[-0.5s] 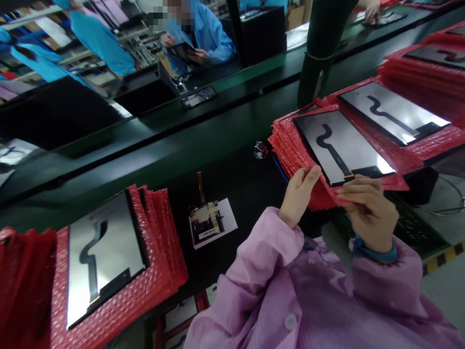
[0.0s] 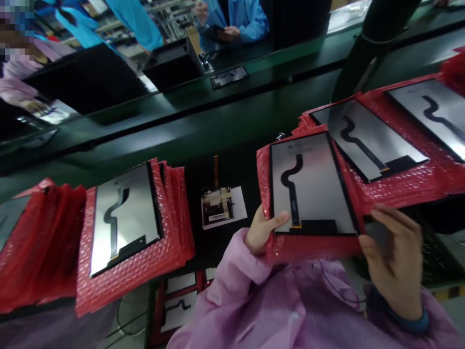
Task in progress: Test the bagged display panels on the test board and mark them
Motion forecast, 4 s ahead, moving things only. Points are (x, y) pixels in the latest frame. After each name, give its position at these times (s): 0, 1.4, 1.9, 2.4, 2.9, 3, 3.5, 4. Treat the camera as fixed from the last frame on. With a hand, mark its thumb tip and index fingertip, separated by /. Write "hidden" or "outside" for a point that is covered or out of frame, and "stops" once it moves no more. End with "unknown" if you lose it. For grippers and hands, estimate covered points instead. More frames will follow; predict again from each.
display panel on red bubble bag: (310, 188) (271, 191) stops
orange test board flex cable: (216, 170) (208, 172) (203, 173) (205, 172) (206, 176) (207, 176) (209, 178) (219, 186)
left hand: (294, 213)/(287, 202) (216, 175)/(205, 162) (209, 166)/(209, 166) (211, 167)/(213, 168) (213, 169)/(217, 166) (212, 169)/(218, 168) (219, 169)/(223, 174) (228, 179)/(230, 186)
right hand: (355, 234)/(369, 209) (260, 195)/(260, 171) (261, 196)/(260, 172) (260, 195)/(259, 173) (259, 194)/(260, 173) (259, 193)/(259, 173) (260, 193)/(258, 172) (243, 182)/(246, 195)

